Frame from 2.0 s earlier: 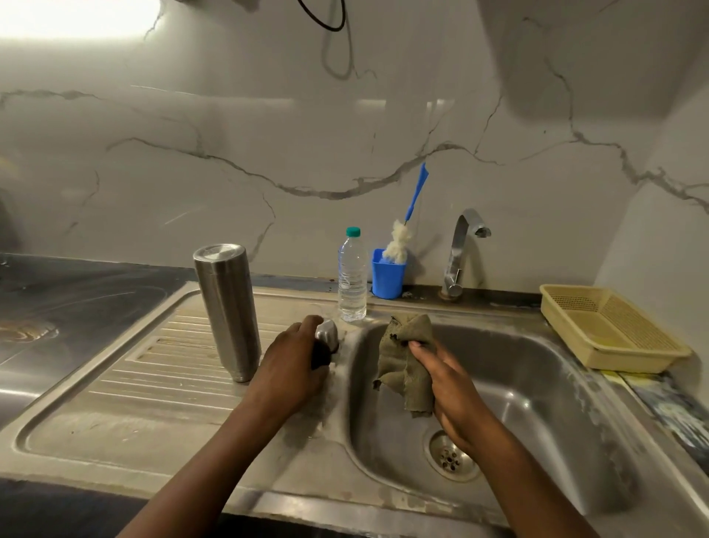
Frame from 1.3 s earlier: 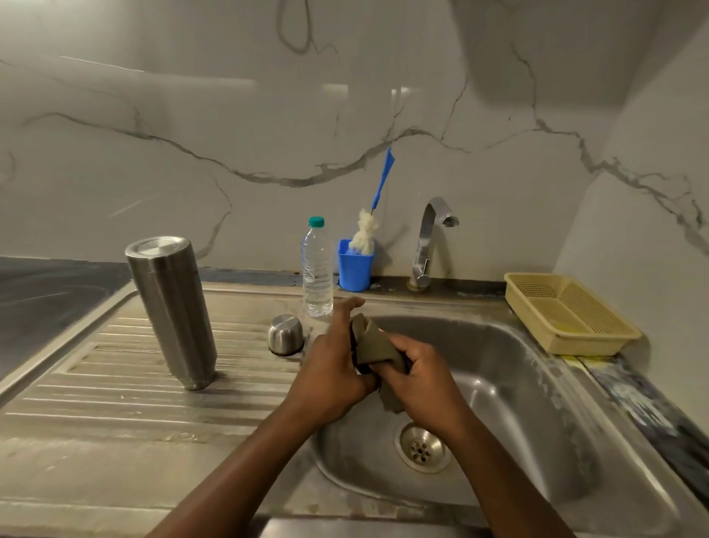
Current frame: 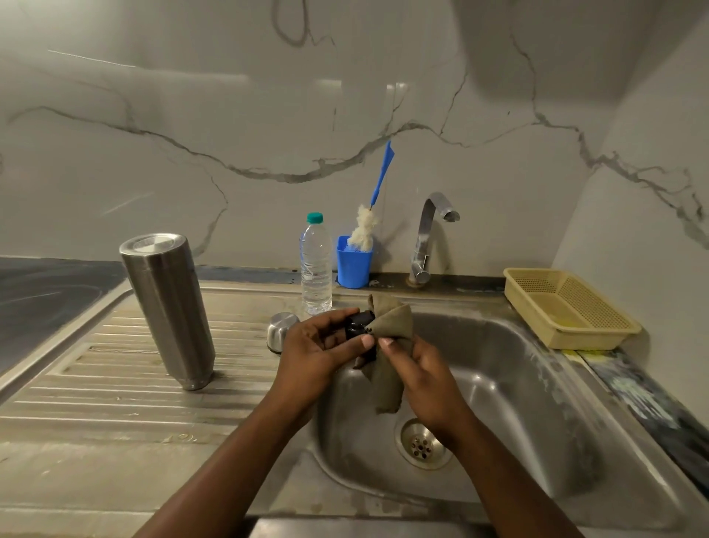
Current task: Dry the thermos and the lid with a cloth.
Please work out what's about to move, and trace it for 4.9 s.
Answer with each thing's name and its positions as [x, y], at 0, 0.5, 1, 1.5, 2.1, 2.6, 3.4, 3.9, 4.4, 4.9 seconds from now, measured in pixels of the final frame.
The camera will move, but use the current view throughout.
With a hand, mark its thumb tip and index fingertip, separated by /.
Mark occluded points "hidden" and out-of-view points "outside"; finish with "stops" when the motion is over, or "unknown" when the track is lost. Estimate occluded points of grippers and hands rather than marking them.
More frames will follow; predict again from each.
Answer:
olive green cloth: [389, 344] [389, 347] [396, 361] [398, 357] [387, 349] [386, 349] [387, 364] [396, 368] [406, 367] [403, 355]
black thermos stopper: [360, 331] [361, 329] [364, 332] [370, 340] [369, 356] [362, 354] [366, 337] [377, 337] [378, 341] [377, 345]
left hand: [368, 344]/[357, 309] [361, 337]/[353, 308] [369, 343]/[357, 311] [367, 340]/[369, 315] [371, 354]/[376, 319] [381, 379]/[372, 328] [371, 354]/[359, 307] [371, 358]/[367, 310] [383, 358]/[372, 318] [378, 364]/[368, 322]
right hand: [383, 338]/[369, 330] [384, 342]/[373, 329] [400, 342]/[377, 334] [393, 346]/[382, 335] [380, 352]/[371, 340] [378, 351]/[376, 362] [383, 342]/[367, 340] [400, 334]/[375, 328] [396, 337]/[388, 337] [399, 333]/[392, 325]

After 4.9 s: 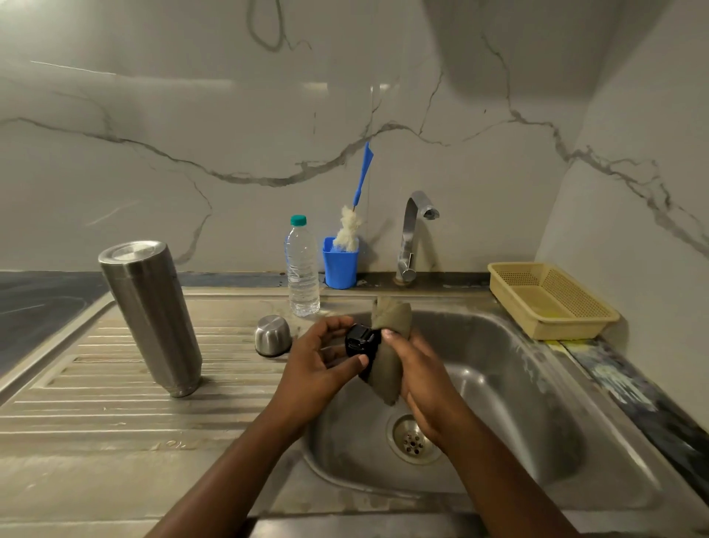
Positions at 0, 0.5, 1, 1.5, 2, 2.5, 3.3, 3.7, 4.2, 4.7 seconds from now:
olive green cloth: [388, 352] [372, 332] [371, 335] [378, 339] [376, 335] [388, 356] [372, 364] stops
black thermos stopper: [362, 343] [346, 339] [346, 343] [350, 352] [351, 346] [352, 333] [267, 339] [240, 365] stops
steel thermos cup lid: [273, 335] [273, 335] [273, 335] [273, 335] [273, 335] [273, 335] [273, 335] [273, 335] [273, 335] [296, 329]
left hand: [363, 361]/[353, 321] [359, 357]/[350, 314] [351, 354]/[351, 318] [370, 361]/[363, 323] [362, 358]/[360, 323] [354, 350]/[348, 311] [281, 346]/[268, 308] [256, 367]/[241, 340] [284, 343]/[267, 302] [294, 319]/[286, 317]
right hand: [383, 331]/[377, 323] [370, 341]/[364, 332] [368, 341]/[362, 336] [369, 343]/[369, 336] [373, 335]/[364, 336] [385, 336]/[377, 329] [373, 342]/[361, 341] [372, 345]/[362, 344] [371, 346]/[360, 345] [375, 341]/[363, 340]

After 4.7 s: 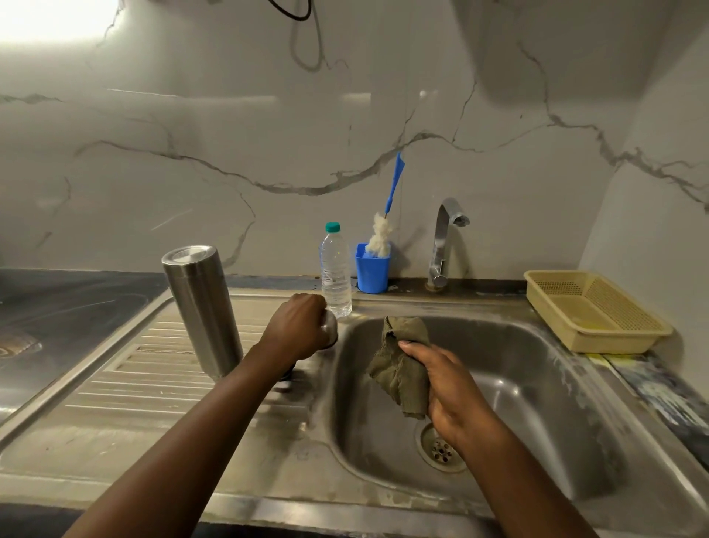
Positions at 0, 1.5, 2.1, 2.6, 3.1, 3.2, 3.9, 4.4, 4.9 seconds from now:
olive green cloth: [400, 365] [410, 331] [408, 332] [419, 328] [409, 331] [411, 328] [416, 328] [416, 354] [413, 346]
steel thermos cup lid: [327, 329] [382, 333] [381, 325] [391, 328] [376, 326] [380, 326] [389, 330] [386, 324] [389, 324]
left hand: [326, 320]/[318, 318] [385, 338]/[370, 303] [379, 326]/[376, 312] [378, 323]/[395, 322] [385, 329]/[384, 317] [388, 331]/[389, 319] [390, 332]/[394, 323] [397, 343]/[380, 309] [377, 321]/[390, 318]
right hand: [402, 344]/[391, 342] [406, 333]/[396, 326] [404, 334]/[397, 323] [418, 325]/[405, 317] [405, 334]/[400, 326] [408, 329]/[399, 325] [412, 328]/[402, 315] [420, 332]/[406, 331] [413, 329]/[398, 327]

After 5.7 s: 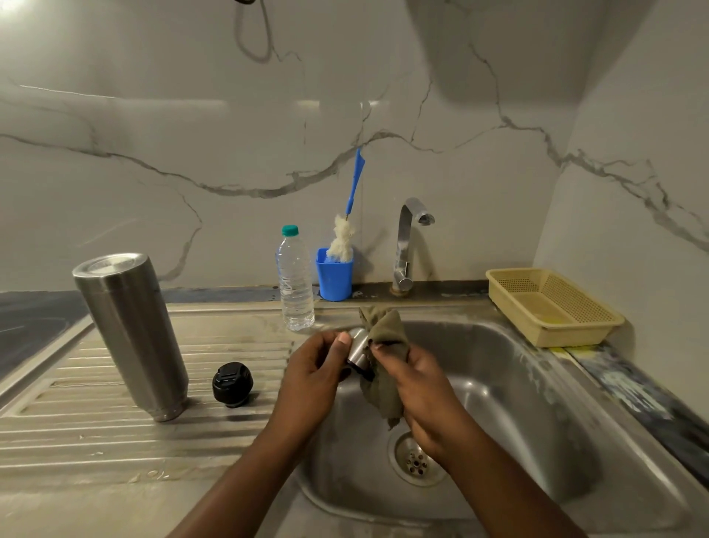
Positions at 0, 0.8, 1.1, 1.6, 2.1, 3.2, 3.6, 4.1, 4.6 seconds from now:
olive green cloth: [383, 353] [388, 341] [403, 353] [378, 351] [373, 364] [361, 384] [376, 393] [363, 386] [388, 373]
steel thermos cup lid: [358, 348] [364, 356] [342, 333] [353, 344] [354, 344] [351, 356] [355, 355] [356, 358] [353, 343]
left hand: [343, 335]/[356, 335] [360, 345]/[370, 337] [332, 327]/[338, 324] [353, 339]/[364, 339] [355, 335]/[364, 345] [343, 325]/[346, 356] [348, 349]/[359, 343] [347, 337]/[358, 352] [340, 335]/[354, 331]
right hand: [376, 343]/[367, 341] [381, 340]/[373, 338] [400, 333]/[390, 330] [369, 354]/[367, 347] [360, 378]/[345, 371] [364, 380]/[350, 379] [369, 380]/[351, 380] [366, 382]/[351, 387] [379, 350]/[354, 345]

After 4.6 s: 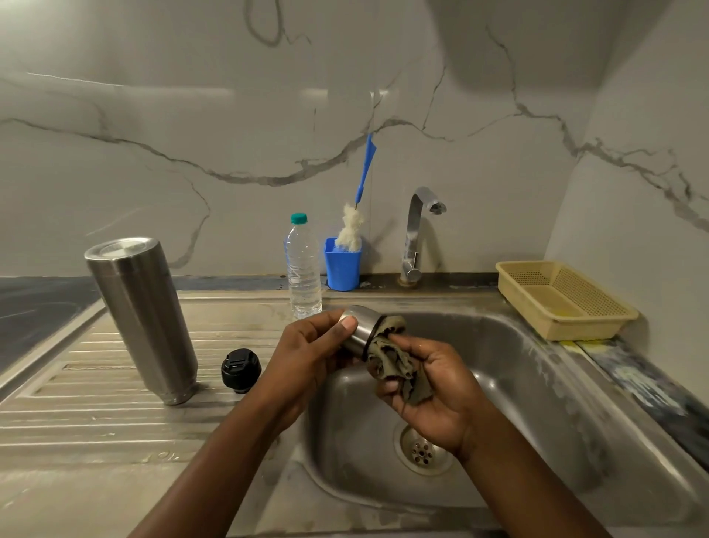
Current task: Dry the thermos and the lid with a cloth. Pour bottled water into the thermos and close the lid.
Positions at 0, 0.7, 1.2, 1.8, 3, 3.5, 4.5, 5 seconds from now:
olive green cloth: [397, 362] [392, 366] [389, 370] [382, 363] [420, 324] [556, 263] [554, 294] [554, 294]
steel thermos cup lid: [362, 331] [348, 343] [355, 334] [274, 313] [263, 332] stops
left hand: [350, 323]/[362, 320] [345, 313]/[347, 338] [353, 321]/[347, 313] [280, 308]/[268, 286] [356, 320]/[342, 294] [437, 335]/[420, 310] [387, 322]/[379, 305] [313, 336]/[307, 319]
right hand: [389, 339]/[363, 333] [373, 372]/[346, 349] [385, 356]/[359, 346] [383, 346]/[358, 344] [415, 312]/[415, 293] [561, 251]/[550, 242] [453, 251]/[445, 255] [301, 239]/[298, 203]

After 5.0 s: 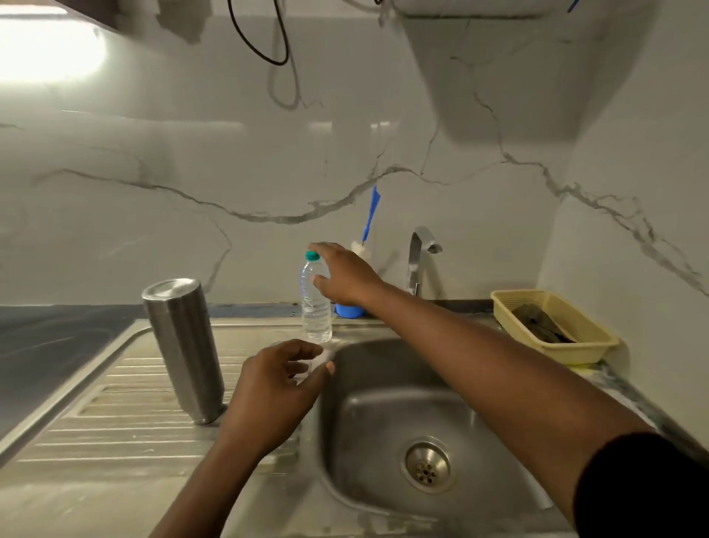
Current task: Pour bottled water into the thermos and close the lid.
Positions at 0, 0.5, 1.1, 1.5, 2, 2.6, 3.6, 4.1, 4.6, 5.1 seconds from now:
clear plastic water bottle: [316, 301] [322, 311] [280, 393] [269, 430] [269, 432] [270, 429] [269, 428] [272, 425] [289, 395] [313, 378]
teal bottle cap: [312, 255] [320, 270] [275, 314] [258, 353] [256, 361] [268, 329] [311, 515] stops
stainless steel thermos: [186, 351] [186, 351] [186, 351] [186, 351] [186, 351] [186, 351] [186, 351] [186, 351] [186, 351] [182, 325]
left hand: [330, 363]/[323, 349] [295, 381]/[290, 365] [312, 385]/[274, 328] [295, 398]/[270, 360] [295, 403]/[273, 379] [294, 404]/[271, 380] [293, 405]/[269, 378] [200, 373]/[210, 360] [150, 367]/[225, 345] [169, 348]/[214, 309]
right hand: [316, 275]/[312, 244] [306, 280]/[320, 273] [243, 324]/[268, 313] [228, 365]/[265, 353] [255, 366]/[238, 355] [277, 334]/[250, 326] [289, 489]/[298, 424] [239, 435]/[267, 372] [255, 401]/[280, 349] [282, 383]/[303, 335]

